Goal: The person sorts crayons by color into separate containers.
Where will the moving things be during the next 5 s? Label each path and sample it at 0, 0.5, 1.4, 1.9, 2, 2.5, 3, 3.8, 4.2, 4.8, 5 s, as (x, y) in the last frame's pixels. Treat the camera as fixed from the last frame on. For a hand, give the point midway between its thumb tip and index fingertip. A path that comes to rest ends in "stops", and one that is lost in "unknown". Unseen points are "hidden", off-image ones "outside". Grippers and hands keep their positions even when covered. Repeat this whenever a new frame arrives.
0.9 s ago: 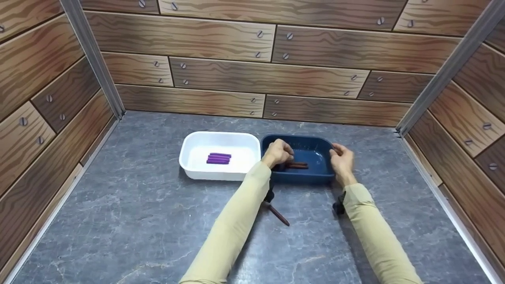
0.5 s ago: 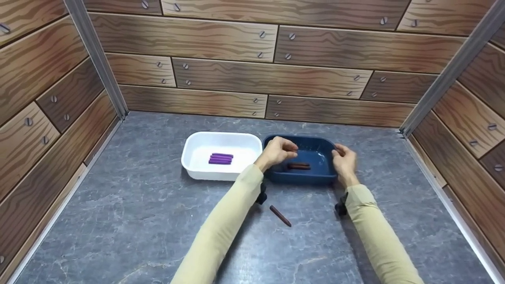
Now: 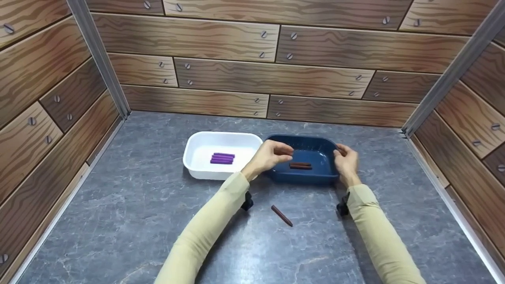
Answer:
brown crayon: (282, 216) (282, 216) (282, 216) (282, 216) (282, 216) (282, 216) (282, 216) (286, 209) (287, 205) (290, 197) (291, 193)
left hand: (299, 159) (297, 172) (287, 199) (286, 205) (284, 207) (283, 212) (282, 213) (285, 208) (286, 206) (287, 198) (288, 194)

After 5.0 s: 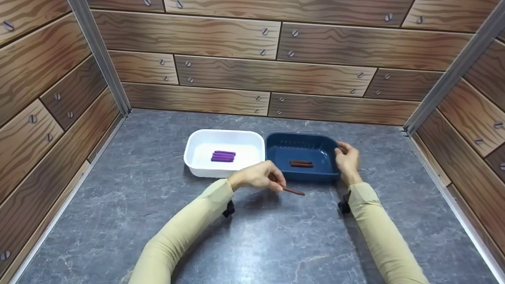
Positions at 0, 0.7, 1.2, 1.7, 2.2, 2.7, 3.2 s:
brown crayon: (292, 191) (299, 169) (303, 154) (303, 150) (302, 151) (299, 158) (299, 160)
left hand: (289, 192) (297, 173) (303, 159) (303, 154) (302, 156) (300, 162) (300, 161)

